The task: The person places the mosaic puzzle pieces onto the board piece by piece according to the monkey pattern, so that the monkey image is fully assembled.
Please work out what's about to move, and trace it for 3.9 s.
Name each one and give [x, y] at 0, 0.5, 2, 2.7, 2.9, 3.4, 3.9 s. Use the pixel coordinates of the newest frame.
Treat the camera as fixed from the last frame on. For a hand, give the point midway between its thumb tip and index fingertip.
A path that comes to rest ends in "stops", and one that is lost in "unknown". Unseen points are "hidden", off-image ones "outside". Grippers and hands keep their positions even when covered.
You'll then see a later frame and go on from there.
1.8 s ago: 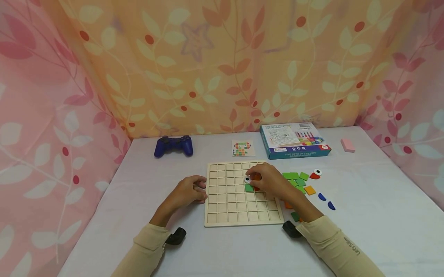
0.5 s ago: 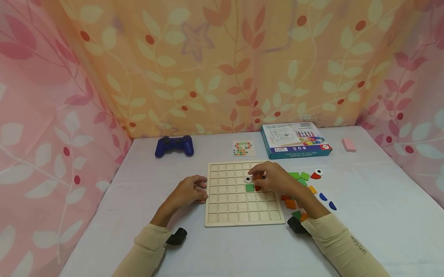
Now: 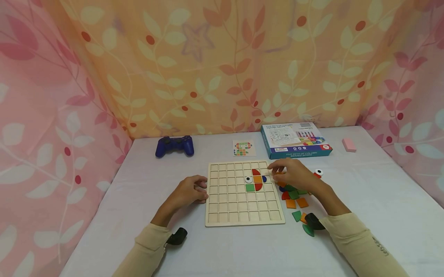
green square tile: hidden hidden [302, 173] [277, 170] [271, 170] [259, 171] [248, 172]
right hand: [270, 175] [293, 175] [300, 176] [275, 172] [270, 171] [258, 172] [247, 172]

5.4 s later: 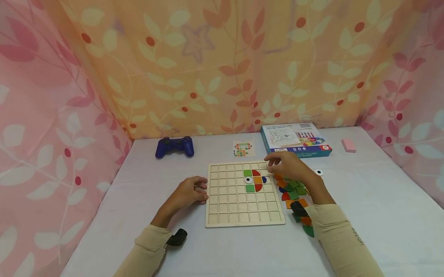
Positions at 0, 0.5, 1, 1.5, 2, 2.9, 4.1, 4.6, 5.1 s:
green square tile: [295, 176] [295, 176] [295, 176] [294, 173] [295, 172] [282, 168] [250, 169] [242, 171] [239, 173]
right hand: [266, 167] [285, 171] [290, 173] [291, 172] [293, 174] [280, 171] [249, 171] [240, 173] [237, 173]

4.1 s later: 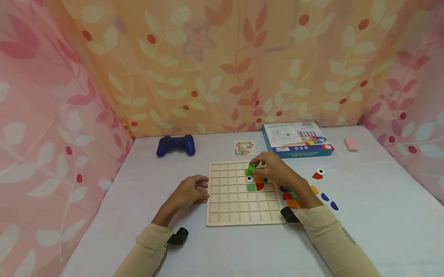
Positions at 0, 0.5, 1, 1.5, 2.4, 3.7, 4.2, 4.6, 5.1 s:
green square tile: [251, 168] [244, 170] [241, 172] stops
green square tile: [289, 175] [289, 175] [289, 175] [289, 175] hidden [289, 173] [285, 171] [273, 170] [254, 169]
right hand: [250, 170] [241, 172] [238, 172] [239, 172] [272, 171] [288, 175] [283, 174] [271, 173] [252, 171]

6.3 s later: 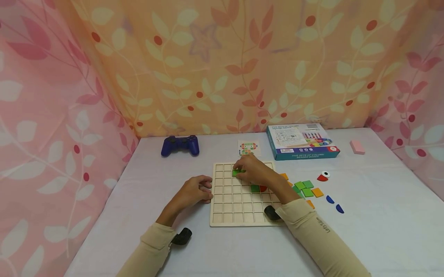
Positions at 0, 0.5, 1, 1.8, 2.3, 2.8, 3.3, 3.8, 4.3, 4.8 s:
right hand: [234, 174] [236, 174] [255, 171] [298, 175] [318, 180] [322, 180] [320, 179] [321, 180] [320, 183] [314, 183]

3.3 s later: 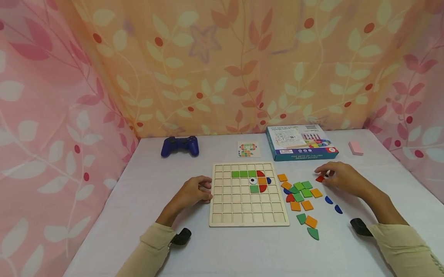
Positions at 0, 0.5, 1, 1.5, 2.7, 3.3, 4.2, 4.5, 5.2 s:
red quarter-circle tile: [320, 179] [320, 180] [319, 181] [314, 180] [255, 173] [235, 173] [226, 175] stops
right hand: [319, 180] [319, 181] [318, 184] [312, 184] [254, 175] [234, 175] [225, 176] [225, 178] [233, 175]

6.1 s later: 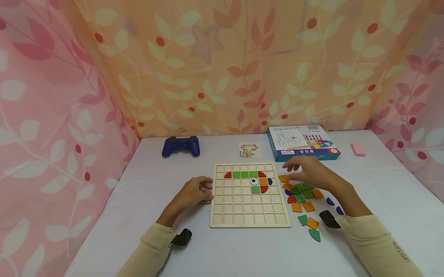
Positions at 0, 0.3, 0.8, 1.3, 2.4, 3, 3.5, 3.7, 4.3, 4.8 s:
orange square tile: [318, 194] [318, 194] [318, 194] [317, 193] [315, 190] [285, 182] [259, 180] [249, 179] [228, 181] [227, 181]
right hand: [284, 175] [295, 178] [308, 187] [313, 194] [314, 194] [283, 184] [256, 181] [247, 182] [226, 183] [226, 184]

